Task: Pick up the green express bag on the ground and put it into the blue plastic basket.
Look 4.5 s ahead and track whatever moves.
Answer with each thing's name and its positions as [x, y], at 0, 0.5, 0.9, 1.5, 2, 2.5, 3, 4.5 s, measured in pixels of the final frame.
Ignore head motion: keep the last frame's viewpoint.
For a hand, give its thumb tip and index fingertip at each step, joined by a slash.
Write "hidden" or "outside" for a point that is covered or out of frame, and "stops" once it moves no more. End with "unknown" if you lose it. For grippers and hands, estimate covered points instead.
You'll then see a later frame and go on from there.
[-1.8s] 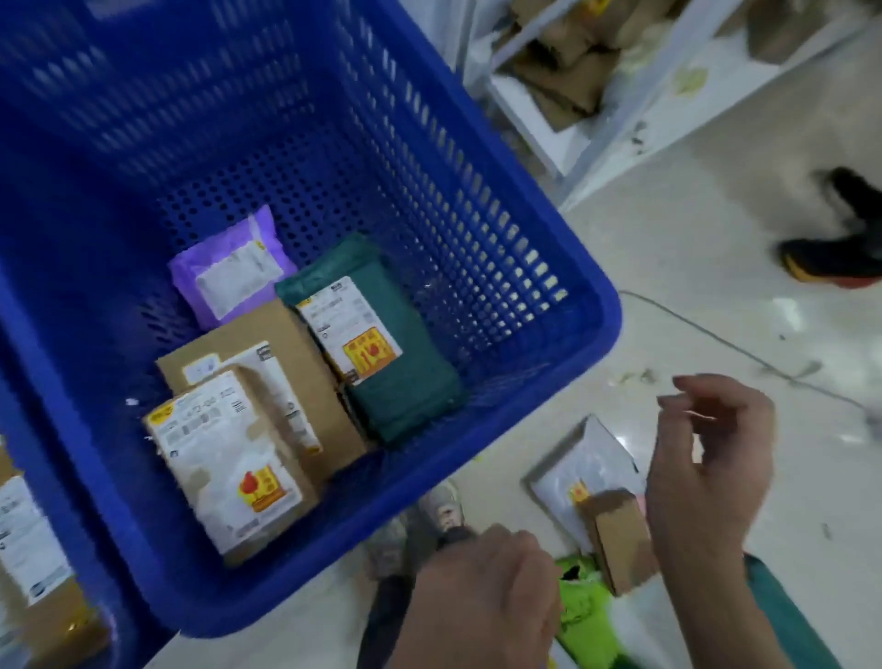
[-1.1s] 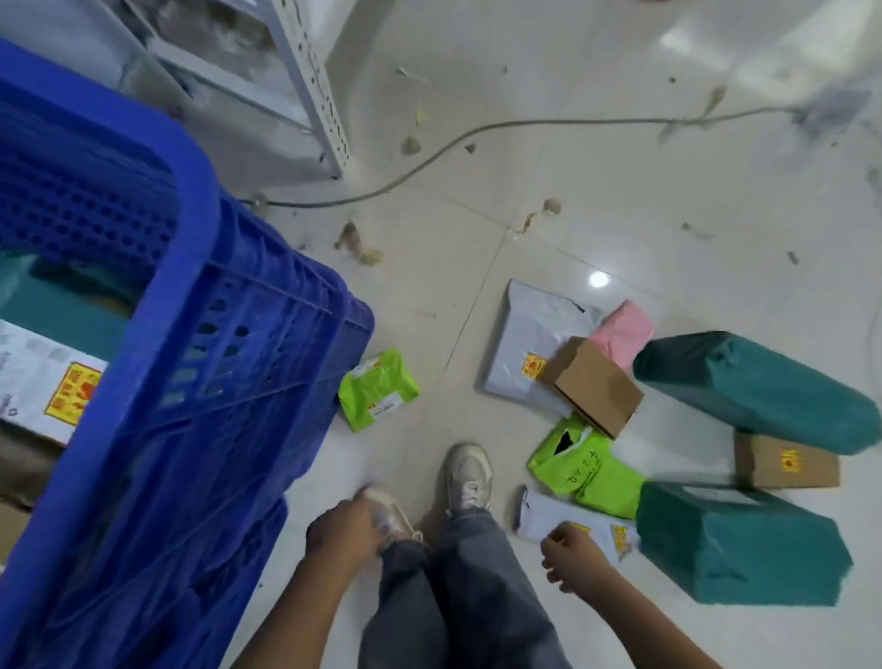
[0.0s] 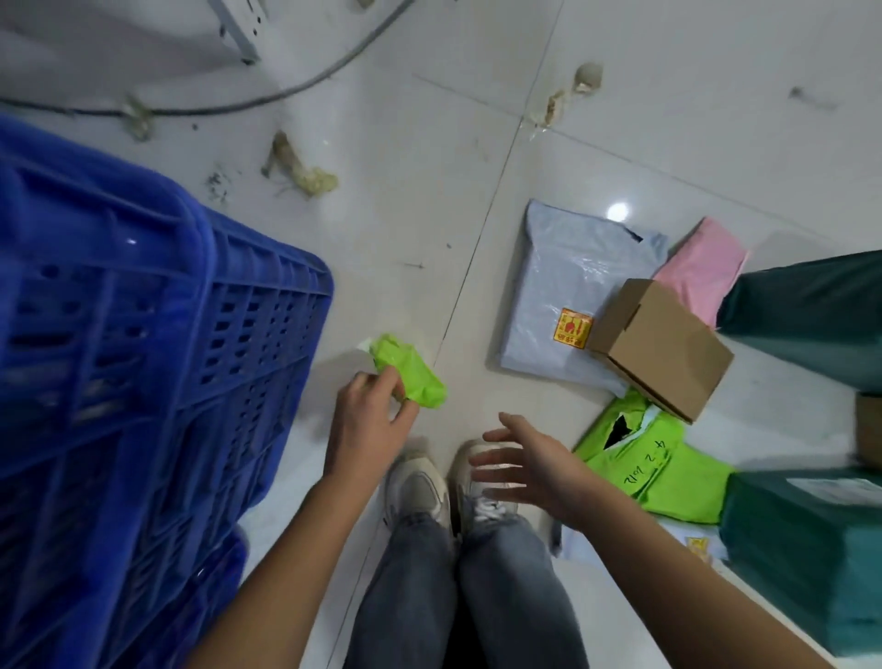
lime green express bag: [408, 370] [839, 243] hidden hidden hidden outside hidden hidden
left hand: [407, 399]/[399, 399] [561, 551]/[520, 488] unknown
right hand: [495, 419]/[480, 443] [786, 277]/[754, 183] unknown

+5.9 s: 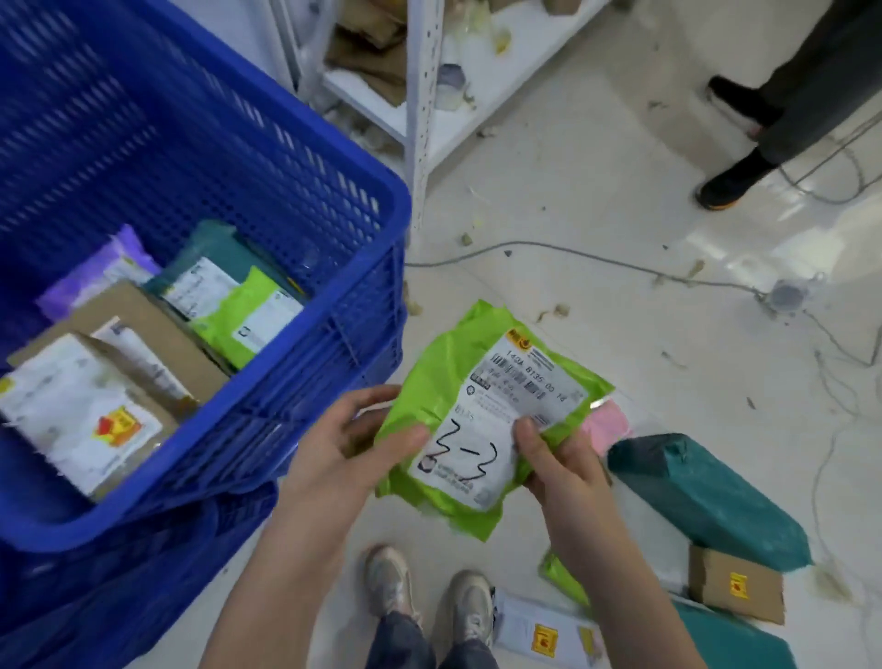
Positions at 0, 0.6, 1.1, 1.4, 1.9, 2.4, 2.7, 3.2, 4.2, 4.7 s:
lime green express bag marked 3-3: [487, 414] [225, 236] [266, 331] [260, 319] [269, 256] stops
lime green express bag marked 3-4: [562, 575] [562, 575] [562, 575] [562, 575] [562, 575] [562, 575] [562, 575] [562, 575] [635, 540] [656, 472]
left hand: [428, 441]/[413, 397] [197, 241]/[69, 144] [240, 344]/[189, 322] [242, 331]/[174, 292] [426, 265]/[444, 266] [548, 474]/[539, 457] [562, 521]/[547, 502] [563, 580]/[571, 542] [657, 572]/[644, 544] [686, 475]/[676, 453]
right hand: [521, 431]/[503, 404] [233, 207]/[231, 192] [276, 309]/[292, 296] [253, 267]/[268, 271] [582, 370]/[584, 366] [635, 653]/[637, 660] outside [593, 627]/[588, 625] [612, 565]/[628, 560] [665, 497]/[670, 483]

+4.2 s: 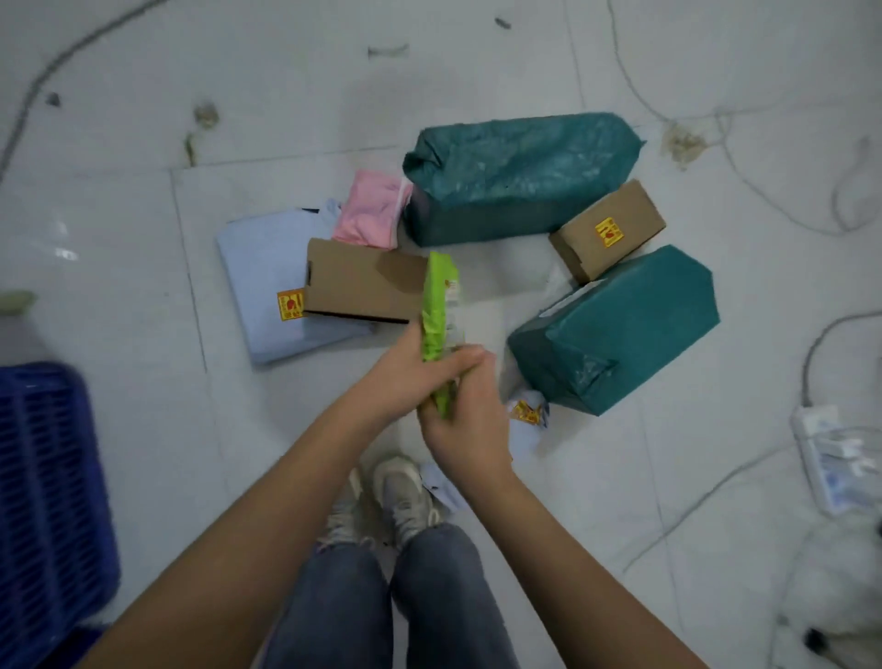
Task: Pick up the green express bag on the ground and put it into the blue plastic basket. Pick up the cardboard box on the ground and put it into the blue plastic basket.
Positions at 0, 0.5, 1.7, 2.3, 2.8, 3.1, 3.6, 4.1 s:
lime green express bag marked 3-4: [441, 324] [98, 276] hidden outside outside stops
left hand: [473, 346]/[452, 320] [3, 245]/[52, 198] unknown
right hand: [422, 391]/[440, 362] [168, 319]/[156, 277] unknown

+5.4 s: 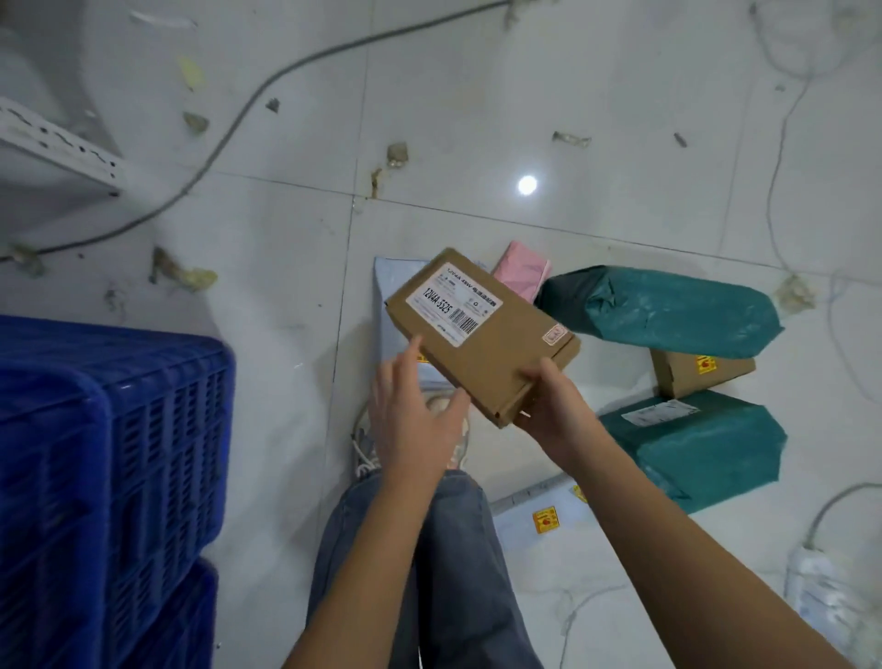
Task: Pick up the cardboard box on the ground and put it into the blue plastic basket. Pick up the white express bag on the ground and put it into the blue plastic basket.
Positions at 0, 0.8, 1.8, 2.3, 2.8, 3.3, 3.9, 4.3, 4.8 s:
flat brown cardboard box: [482, 335] outside outside outside outside outside outside stops

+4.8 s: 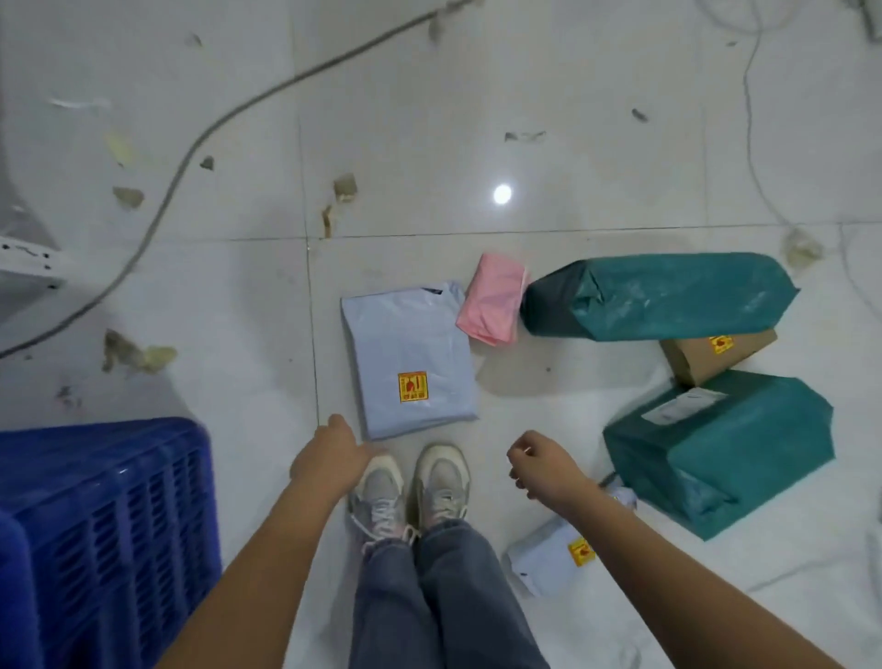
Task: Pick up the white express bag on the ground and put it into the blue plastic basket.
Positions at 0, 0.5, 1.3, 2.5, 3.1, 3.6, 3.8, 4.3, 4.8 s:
white express bag: [411, 359] [409, 356] [391, 345] hidden hidden hidden outside outside outside
left hand: [375, 441]/[344, 431] [395, 404]/[367, 398] [411, 393]/[387, 392] unknown
right hand: [511, 450]/[509, 457] [461, 400]/[464, 392] [387, 404]/[404, 372] unknown

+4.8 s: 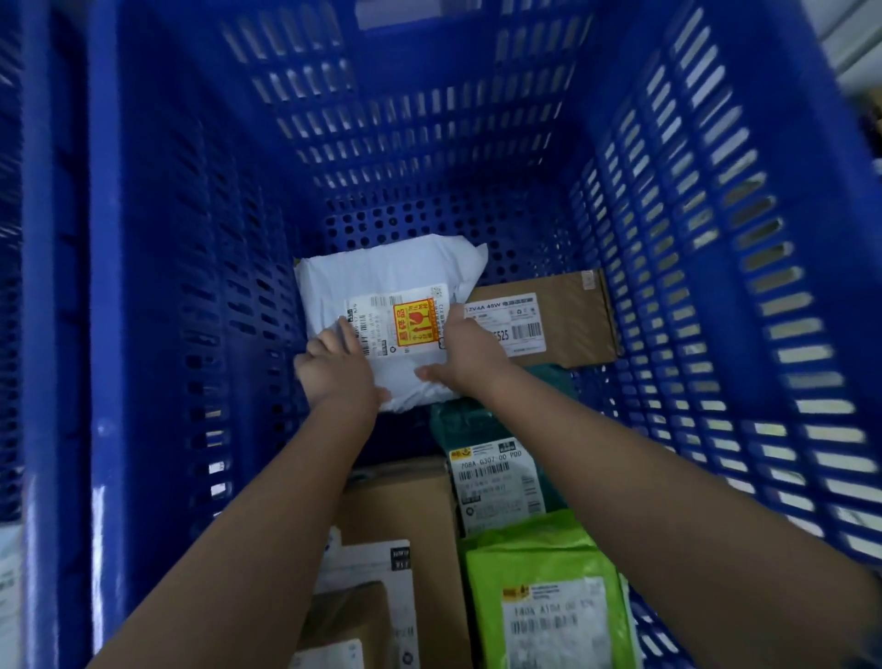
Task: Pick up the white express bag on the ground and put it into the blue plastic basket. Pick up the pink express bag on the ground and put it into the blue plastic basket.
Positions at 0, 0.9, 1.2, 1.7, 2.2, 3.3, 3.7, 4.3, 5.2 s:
white express bag: [390, 317] [422, 359] stops
pink express bag: outside outside outside outside outside outside outside outside [542, 312]
right hand: [416, 370]/[449, 305] outside outside outside outside outside outside unknown

